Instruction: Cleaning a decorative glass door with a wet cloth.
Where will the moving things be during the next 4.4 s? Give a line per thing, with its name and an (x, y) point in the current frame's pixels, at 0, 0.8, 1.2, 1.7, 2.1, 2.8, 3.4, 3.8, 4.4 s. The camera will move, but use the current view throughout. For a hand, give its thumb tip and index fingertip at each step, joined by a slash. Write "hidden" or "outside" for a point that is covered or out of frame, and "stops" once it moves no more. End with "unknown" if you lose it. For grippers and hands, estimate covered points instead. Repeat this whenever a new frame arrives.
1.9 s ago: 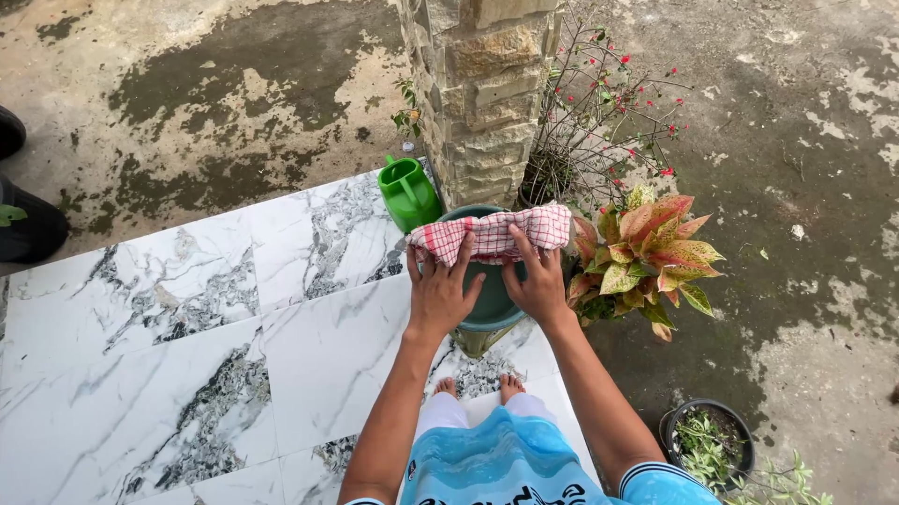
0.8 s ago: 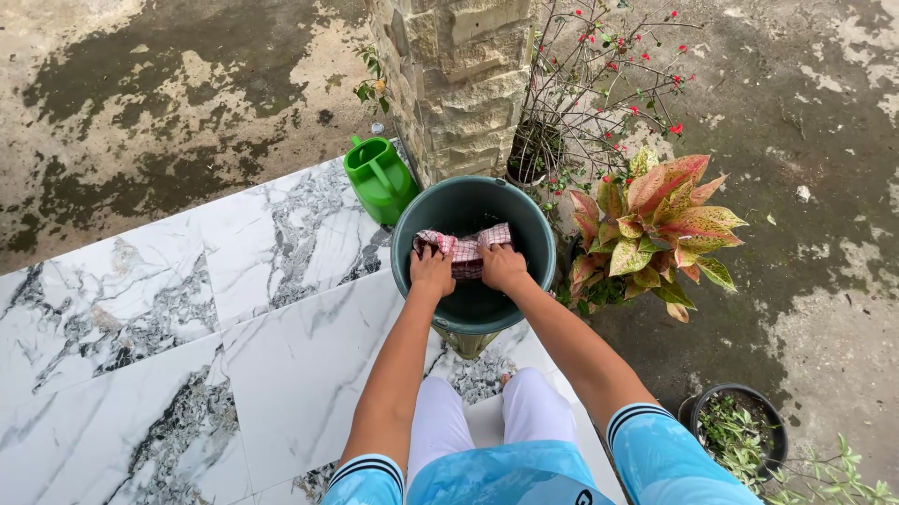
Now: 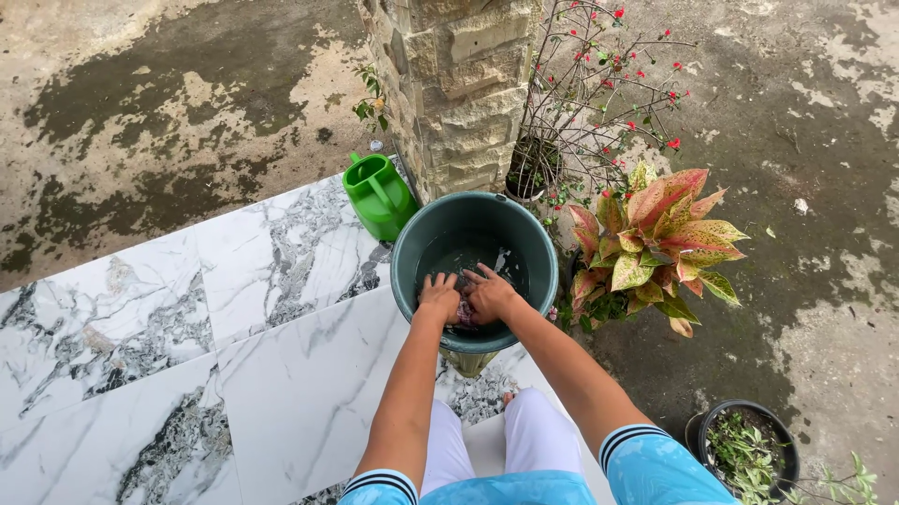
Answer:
red and white checkered cloth: (464, 309) (468, 320) (476, 294) (478, 286) (475, 273) (475, 296) (478, 282) (477, 284) (479, 294)
left hand: (452, 318)/(451, 304) (456, 331)/(453, 310) (468, 303)/(464, 296) (457, 293)/(464, 285) (475, 275)/(468, 276) (468, 277)/(460, 294) (466, 263)/(459, 268) (483, 276)/(463, 287) (477, 279)/(465, 300)
right hand: (473, 318)/(472, 300) (480, 327)/(486, 319) (478, 313)/(483, 289) (496, 290)/(482, 277) (485, 264)/(485, 269) (476, 281)/(492, 295) (475, 297)/(470, 261) (481, 297)/(483, 288) (477, 304)/(490, 305)

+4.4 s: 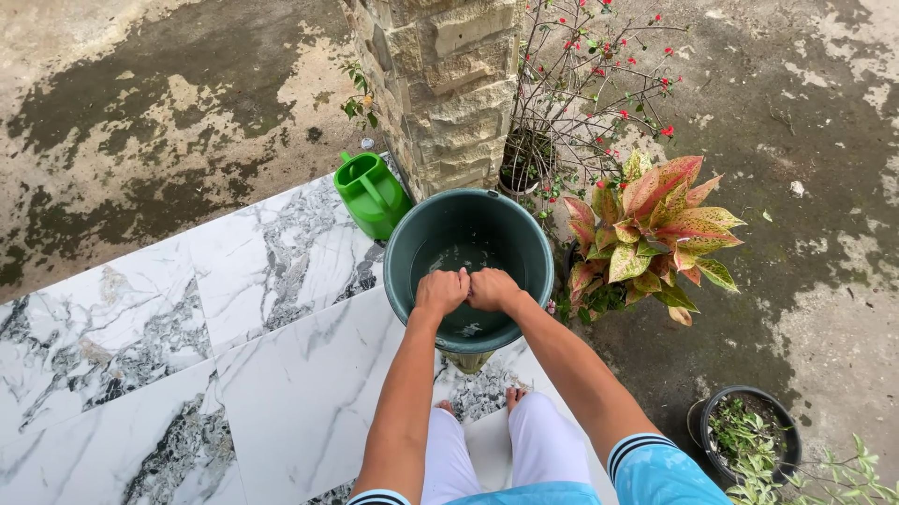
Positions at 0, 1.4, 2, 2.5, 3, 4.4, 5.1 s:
red and white checkered cloth: (468, 285) (469, 269) (469, 267) (465, 258) (473, 257) (489, 228) (516, 204)
left hand: (465, 270)/(454, 291) (450, 254)/(448, 268) (450, 252)/(446, 268) (438, 250)/(442, 250) (454, 258)/(449, 254) (444, 226)/(443, 217) (458, 196)/(464, 181)
right hand: (465, 295)/(479, 295) (473, 280)/(479, 276) (475, 278)/(479, 275) (481, 263)/(480, 248) (488, 244)/(492, 242) (525, 202)/(530, 195) (568, 160)/(571, 152)

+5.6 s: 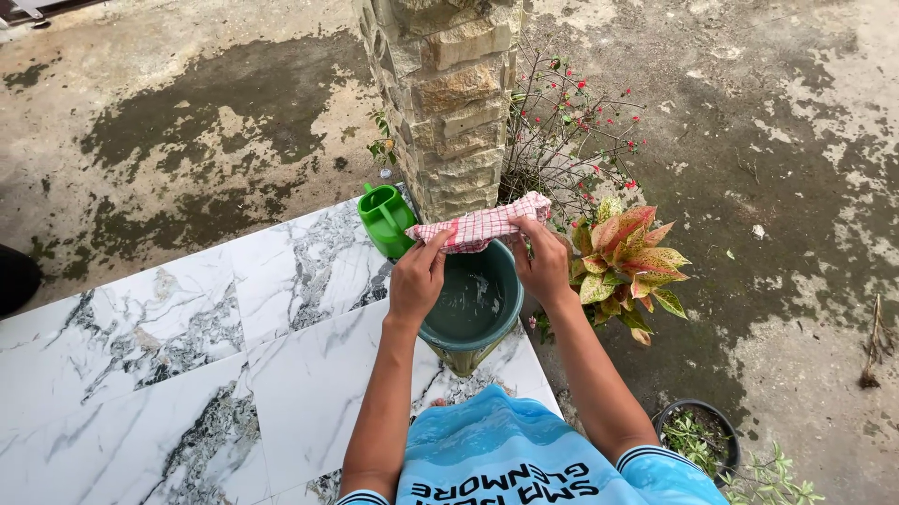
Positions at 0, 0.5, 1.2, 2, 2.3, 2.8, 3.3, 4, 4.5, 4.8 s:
red and white checkered cloth: (478, 226) (490, 217) (462, 216) (91, 428) outside outside outside outside outside outside
left hand: (443, 250)/(450, 229) (474, 255)/(468, 231) (443, 251)/(435, 234) (122, 459)/(51, 473) outside outside outside outside outside outside
right hand: (514, 233)/(514, 219) (507, 242)/(523, 221) (481, 235)/(496, 209) (148, 408)/(93, 400) (41, 492)/outside outside outside outside outside outside

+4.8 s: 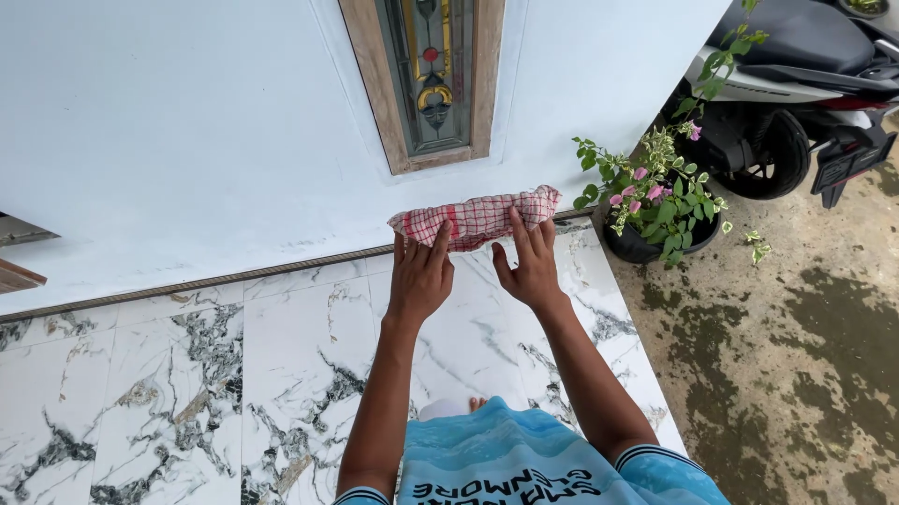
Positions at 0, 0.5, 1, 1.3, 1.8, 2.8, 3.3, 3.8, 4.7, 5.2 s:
red and white checkered cloth: (475, 220) (448, 97) (429, 16) outside outside outside outside outside outside outside
left hand: (445, 258)/(446, 221) (422, 137)/(423, 96) (408, 55)/(410, 12) (411, 28)/outside (411, 18)/outside outside (413, 17)/outside (412, 21)/outside outside outside
right hand: (496, 246)/(514, 208) (465, 119)/(477, 79) (441, 41)/outside (437, 19)/outside (427, 4)/outside outside (434, 8)/outside (431, 7)/outside outside outside

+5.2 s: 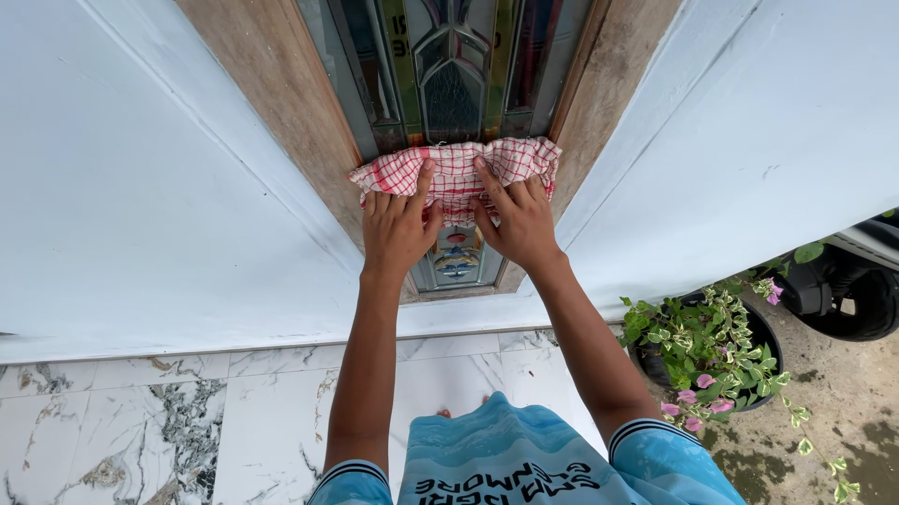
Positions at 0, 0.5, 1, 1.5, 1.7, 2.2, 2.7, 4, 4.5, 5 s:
red and white checkered cloth: (455, 177) (455, 191) (455, 191) (456, 138) (455, 137) (455, 153) (454, 169) (456, 154) (455, 157) (455, 175)
left hand: (436, 203)/(429, 162) (435, 216)/(431, 175) (435, 217)/(430, 178) (433, 173)/(424, 120) (435, 173)/(424, 120) (437, 187)/(426, 138) (436, 203)/(430, 157) (438, 188)/(430, 136) (437, 192)/(432, 144) (439, 208)/(433, 165)
right hand: (476, 202)/(480, 162) (476, 218)/(477, 177) (467, 219)/(476, 177) (463, 171)/(483, 116) (467, 170)/(482, 115) (464, 181)/(478, 132) (465, 201)/(474, 157) (466, 181)/(476, 133) (464, 186)/(472, 140) (464, 205)/(470, 163)

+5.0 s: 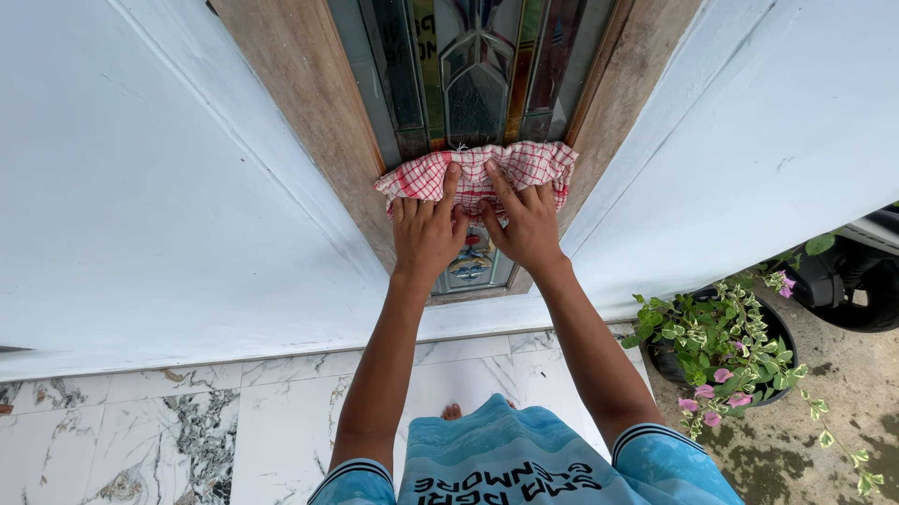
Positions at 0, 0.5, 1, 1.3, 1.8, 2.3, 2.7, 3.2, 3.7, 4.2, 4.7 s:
red and white checkered cloth: (475, 177) (475, 196) (474, 202) (474, 198) (479, 153) (478, 168) (476, 196) (477, 176) (477, 149) (477, 164) (477, 188)
left hand: (458, 210)/(454, 167) (459, 225)/(456, 186) (458, 230)/(454, 193) (459, 228)/(452, 190) (460, 191)/(451, 140) (462, 203)/(455, 159) (459, 223)/(455, 184) (464, 207)/(453, 167) (465, 184)/(452, 137) (465, 195)/(455, 154) (469, 218)/(457, 181)
right hand: (484, 206)/(491, 164) (486, 223)/(487, 183) (487, 229)/(487, 190) (485, 223)/(491, 184) (487, 181)/(499, 132) (487, 196)/(497, 153) (488, 224)/(491, 186) (484, 206)/(495, 165) (487, 179)/(496, 132) (486, 192)/(493, 149) (486, 216)/(491, 178)

